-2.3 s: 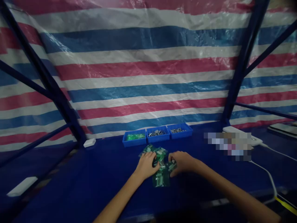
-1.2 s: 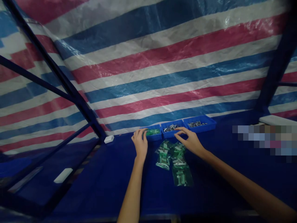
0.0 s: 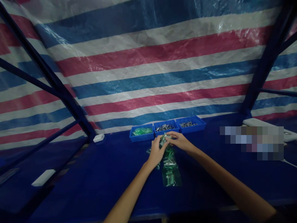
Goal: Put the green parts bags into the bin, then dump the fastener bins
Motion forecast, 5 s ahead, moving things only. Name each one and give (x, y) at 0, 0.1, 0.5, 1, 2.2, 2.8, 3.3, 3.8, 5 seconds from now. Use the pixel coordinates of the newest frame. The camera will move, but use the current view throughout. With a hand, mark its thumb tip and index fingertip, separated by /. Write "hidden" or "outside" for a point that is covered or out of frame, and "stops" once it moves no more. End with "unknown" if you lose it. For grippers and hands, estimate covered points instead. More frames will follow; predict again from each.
green parts bag: (163, 140) (162, 140) (161, 139) (146, 127) hidden hidden hidden hidden hidden
green parts bag: (169, 154) (169, 154) (169, 154) (169, 154) (169, 154) (176, 144) (172, 142) (167, 137) (135, 130)
left hand: (168, 142)/(167, 137) (167, 141)/(166, 137) (160, 139)/(160, 138) (146, 125)/(147, 124) (155, 122)/(155, 120) (175, 147)/(173, 143) (175, 144)/(172, 141) (167, 138)/(167, 139) (135, 128)/(135, 128)
right hand: (166, 138)/(165, 135) (166, 138)/(166, 136) (166, 139)/(165, 134) (168, 132)/(166, 133) (167, 150)/(169, 144) (175, 147)/(173, 139) (173, 145)/(174, 141) (171, 136)/(171, 138) (163, 151)/(163, 149)

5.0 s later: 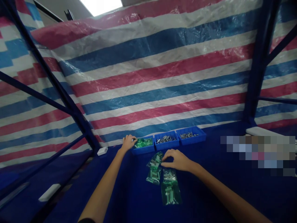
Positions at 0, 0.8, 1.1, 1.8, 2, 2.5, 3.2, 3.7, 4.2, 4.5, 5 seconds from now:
green parts bag: (169, 174) (165, 150) (162, 149) (142, 145) (143, 144) (143, 144) (143, 144) hidden hidden hidden hidden
green parts bag: (171, 195) (171, 195) (171, 195) (171, 195) (171, 195) (171, 195) (171, 195) (167, 186) (165, 161) (161, 155) (161, 151)
left hand: (137, 140)/(137, 140) (165, 149)/(165, 148) (162, 151)/(160, 149) (145, 145)/(144, 142) (144, 145)/(145, 142) (143, 145)/(146, 143) (148, 146)/(148, 144) (148, 146)/(148, 145) (162, 152)/(162, 150) (161, 150)/(158, 149) (159, 150)/(159, 148)
right hand: (163, 165)/(163, 162) (165, 155)/(165, 149) (166, 149)/(167, 149) (165, 150)/(165, 146) (165, 150)/(164, 147) (165, 149)/(164, 148) (164, 153)/(164, 152) (169, 186)/(169, 175) (166, 158)/(168, 155) (165, 154)/(165, 148) (167, 151)/(165, 144)

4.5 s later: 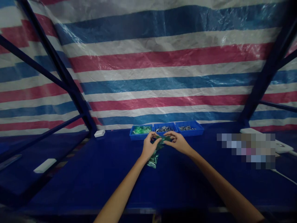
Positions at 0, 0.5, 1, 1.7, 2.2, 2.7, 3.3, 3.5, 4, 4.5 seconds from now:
green parts bag: (161, 141) (161, 138) (134, 132) (136, 131) hidden hidden hidden hidden hidden hidden
green parts bag: (156, 146) (156, 146) (156, 146) (156, 146) (156, 146) (156, 146) (164, 144) (164, 143) (164, 142) (166, 137)
left hand: (160, 138)/(158, 137) (158, 137)/(158, 135) (135, 132)/(136, 130) (139, 133)/(139, 132) (135, 133)/(138, 133) (136, 132)/(135, 132) (164, 145)/(164, 141) (165, 146)/(165, 144) (163, 144)/(162, 139) (163, 141)/(164, 140)
right hand: (164, 141)/(164, 136) (166, 139)/(165, 133) (165, 138)/(163, 135) (163, 143)/(161, 141) (163, 143)/(161, 142) (161, 146)/(159, 141) (163, 148)/(162, 144) (165, 147)/(165, 143) (164, 146)/(164, 136) (170, 138)/(168, 140)

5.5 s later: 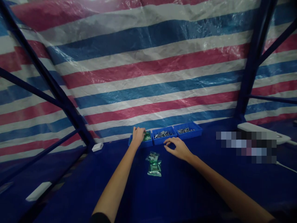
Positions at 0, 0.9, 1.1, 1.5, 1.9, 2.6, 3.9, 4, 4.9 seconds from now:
green parts bag: (155, 168) (155, 168) (163, 166) (170, 146) (162, 143) (154, 144) (136, 136) (141, 136) hidden
green parts bag: (153, 157) (153, 157) (153, 157) (153, 157) (153, 157) (153, 157) (153, 157) (153, 157) (161, 151)
left hand: (145, 133)/(146, 134) (155, 154)/(156, 151) (158, 152)/(157, 149) (159, 144)/(160, 150) (162, 145)/(160, 145) (157, 143)/(154, 142) (138, 134)/(138, 134) (142, 133)/(143, 131) (158, 153)/(160, 155)
right hand: (165, 147)/(165, 145) (158, 167)/(162, 156) (161, 164)/(165, 159) (169, 142)/(170, 140) (166, 147)/(165, 142) (167, 144)/(166, 139) (164, 163)/(161, 150) (164, 165)/(162, 153) (166, 149)/(163, 149)

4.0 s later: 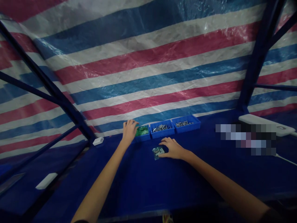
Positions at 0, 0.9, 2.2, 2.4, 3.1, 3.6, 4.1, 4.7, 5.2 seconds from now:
green parts bag: (158, 152) (157, 144) (134, 130) (134, 131) (134, 130) hidden hidden hidden hidden
left hand: (138, 127)/(140, 125) (154, 147)/(156, 148) (132, 130)/(134, 129) (132, 129)/(135, 128) (134, 128)/(136, 125) (163, 151)/(165, 149) (161, 151)/(163, 151) (161, 160)/(162, 159) (161, 160)/(163, 159)
right hand: (160, 157)/(158, 146) (162, 143)/(159, 143) (158, 145)/(154, 137) (158, 146)/(154, 141) (157, 148)/(154, 147) (169, 142)/(166, 142) (171, 145)/(168, 144) (179, 153)/(176, 151) (187, 146)/(184, 138)

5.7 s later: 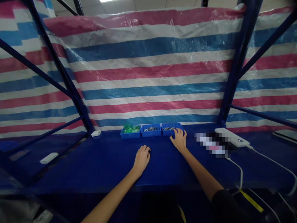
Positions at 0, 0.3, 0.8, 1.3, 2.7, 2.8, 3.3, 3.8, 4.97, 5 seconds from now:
blue bin of metal fasteners: (172, 129) (175, 132) (175, 141) (173, 145) (176, 143) (177, 142) (176, 142) (179, 142) stops
left hand: (148, 152)/(151, 152) (147, 152)/(150, 152) (166, 157)/(166, 149) (173, 137)/(169, 132) (179, 138)/(174, 133) (179, 138)/(175, 133) (179, 138)/(175, 132) (183, 140)/(177, 134) (183, 137)/(178, 133) (183, 137)/(178, 133)
right hand: (172, 135)/(173, 129) (174, 135)/(174, 133) (170, 153)/(167, 149) (186, 141)/(185, 138) (183, 144)/(180, 139) (183, 144)/(181, 138) (184, 144)/(182, 135) (221, 143)/(218, 134) (239, 139)/(235, 135) (240, 139)/(235, 135)

